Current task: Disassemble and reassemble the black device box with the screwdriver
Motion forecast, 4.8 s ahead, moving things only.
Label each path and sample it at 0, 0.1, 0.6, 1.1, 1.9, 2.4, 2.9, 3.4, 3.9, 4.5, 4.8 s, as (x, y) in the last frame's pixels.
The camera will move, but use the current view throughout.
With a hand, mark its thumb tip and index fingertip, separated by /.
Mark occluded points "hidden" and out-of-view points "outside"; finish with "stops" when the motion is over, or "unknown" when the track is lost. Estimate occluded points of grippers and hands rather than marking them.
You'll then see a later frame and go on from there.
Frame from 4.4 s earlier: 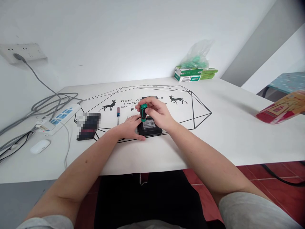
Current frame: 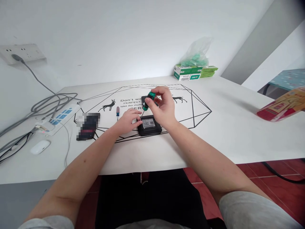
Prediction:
green and black screwdriver: (147, 104) (147, 103) (155, 99) (168, 116) (164, 111) stops
small red and blue screwdriver: (118, 114) (118, 114) (119, 112) (119, 110) (122, 108) (120, 106) (122, 107) (124, 107) (121, 113) (125, 115) (125, 115)
black device cover with label and metal plate: (149, 125) (149, 125) (149, 125) (149, 125) (142, 124) stops
black device box shell: (150, 133) (150, 133) (150, 133) (150, 133) (140, 132) stops
left hand: (142, 122)/(140, 124) (140, 120)/(138, 123) (124, 113)/(126, 113) (121, 105)/(119, 111) (125, 101)/(117, 100) (125, 103)/(116, 97) (125, 103)/(117, 96) (127, 104)/(117, 95) (123, 108)/(113, 105) (130, 112)/(123, 106) (129, 111)/(122, 105)
right hand: (146, 99)/(150, 93) (147, 98)/(151, 92) (156, 92)/(159, 87) (163, 111)/(161, 107) (143, 137)/(134, 117) (143, 137)/(134, 117) (142, 137)/(134, 117) (142, 137)/(134, 117) (142, 137)/(134, 117) (146, 138)/(133, 119) (145, 138)/(134, 118)

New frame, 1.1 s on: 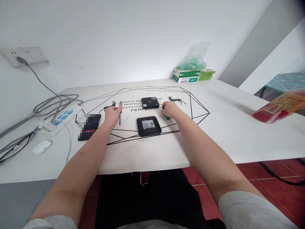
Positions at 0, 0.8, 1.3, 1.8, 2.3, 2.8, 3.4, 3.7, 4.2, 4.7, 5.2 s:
small red and blue screwdriver: (120, 111) (123, 109) (121, 108) (123, 108) (125, 108) (122, 114) (126, 116) (126, 116) (121, 116) hidden hidden
black device cover with label and metal plate: (149, 125) (142, 125) (142, 125) (142, 125) (142, 125) (143, 125) (143, 126) (143, 126) (142, 126) (144, 119) (146, 109)
black device box shell: (149, 134) (141, 132) (140, 132) (141, 132) (141, 132) (141, 132) (142, 133) (142, 133) (139, 132) (143, 126) (146, 125)
left hand: (122, 106)/(120, 112) (125, 103)/(118, 101) (126, 104)/(117, 99) (126, 104)/(118, 98) (127, 106)/(118, 96) (123, 110)/(114, 106) (130, 113)/(124, 107) (129, 112)/(122, 106) (125, 114)/(122, 107) (144, 132)/(141, 113) (141, 130)/(139, 112)
right hand: (162, 112)/(161, 109) (144, 137)/(135, 118) (143, 137)/(134, 118) (143, 137)/(134, 118) (143, 137)/(134, 118) (142, 138)/(134, 118) (146, 138)/(133, 120) (145, 139)/(134, 119) (139, 136)/(131, 118) (141, 128)/(136, 114) (142, 115)/(140, 103)

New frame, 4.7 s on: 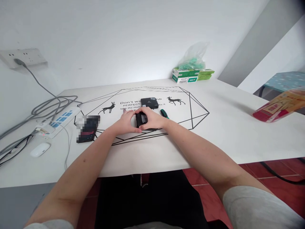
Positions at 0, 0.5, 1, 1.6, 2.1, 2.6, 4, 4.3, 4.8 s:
black device cover with label and metal plate: (143, 120) (146, 110) (145, 126) (147, 136) stops
black device box shell: (142, 127) (146, 126) (139, 121) (143, 120) (143, 121) (142, 123) (142, 120) stops
green circuit board: hidden (141, 120) (141, 120) (141, 120) (143, 118) (136, 119) (137, 112) (141, 107) (158, 108)
left hand: (143, 133)/(141, 114) (141, 131)/(139, 112) (136, 124)/(132, 111) (125, 121)/(128, 109) (137, 125)/(137, 115) (139, 125)/(139, 117) (132, 114)/(134, 115) (130, 111)/(131, 113) (137, 124)/(134, 122)
right hand: (140, 129)/(135, 115) (141, 116)/(139, 103) (149, 125)/(148, 115) (160, 147)/(150, 133) (148, 126)/(146, 121) (138, 119)/(136, 120) (138, 115)/(138, 117) (146, 99)/(147, 102) (166, 102)/(164, 96)

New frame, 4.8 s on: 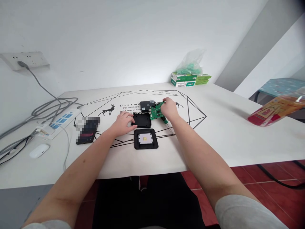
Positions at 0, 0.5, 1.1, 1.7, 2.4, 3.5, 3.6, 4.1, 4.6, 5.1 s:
green and black screwdriver: (164, 120) (164, 120) (164, 120) (165, 119) (136, 116) (134, 116) (134, 116) (136, 117) (134, 119) (136, 118)
black device box shell: (142, 120) (138, 118) (138, 118) (132, 117) stops
green circuit board: (157, 111) (156, 114) (154, 117) (155, 118) hidden hidden hidden hidden hidden hidden
left hand: (136, 126)/(133, 125) (134, 124)/(130, 124) (134, 124)/(130, 124) (142, 146)/(139, 137) (142, 144)/(145, 125) (143, 145)/(146, 124) (144, 145)/(147, 124) (143, 145)/(146, 123) stops

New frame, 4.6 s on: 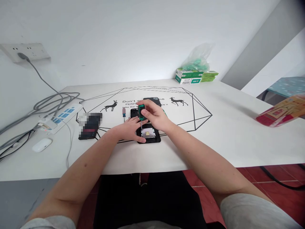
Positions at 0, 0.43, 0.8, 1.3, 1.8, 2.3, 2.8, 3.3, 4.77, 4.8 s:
green and black screwdriver: (142, 115) (144, 115) (142, 113) (143, 113) (144, 113) (144, 113) (144, 113) (145, 112) (152, 104) (152, 104)
left hand: (146, 142)/(148, 122) (146, 142)/(147, 120) (146, 142)/(147, 119) (146, 142)/(147, 120) (146, 142)/(146, 120) (146, 142)/(147, 121) (146, 141)/(146, 120) (145, 141)/(147, 121) (135, 119)/(136, 121) (134, 117)/(135, 120)
right hand: (141, 110)/(136, 105) (142, 108)/(139, 104) (145, 105)/(137, 102) (141, 109)/(140, 104) (145, 106)/(138, 101) (140, 110)/(145, 103) (149, 106)/(139, 102) (140, 110)/(145, 103) (148, 100)/(157, 93) (147, 100)/(156, 93)

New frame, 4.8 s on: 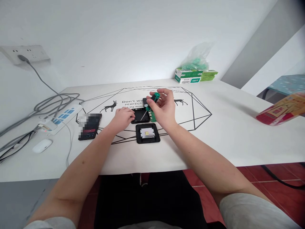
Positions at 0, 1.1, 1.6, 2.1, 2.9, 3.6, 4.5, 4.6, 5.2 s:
green and black screwdriver: (151, 104) (143, 117) (141, 120) (141, 120) (141, 119) (143, 118) stops
left hand: (133, 117)/(135, 120) (141, 140)/(144, 128) stops
right hand: (146, 100)/(155, 93) (136, 115)/(140, 106) (138, 116)/(137, 111) (143, 107)/(139, 110) (143, 109)/(135, 112) (142, 110)/(138, 108) (142, 108)/(139, 106) (146, 106)/(138, 108) (138, 113)/(142, 104)

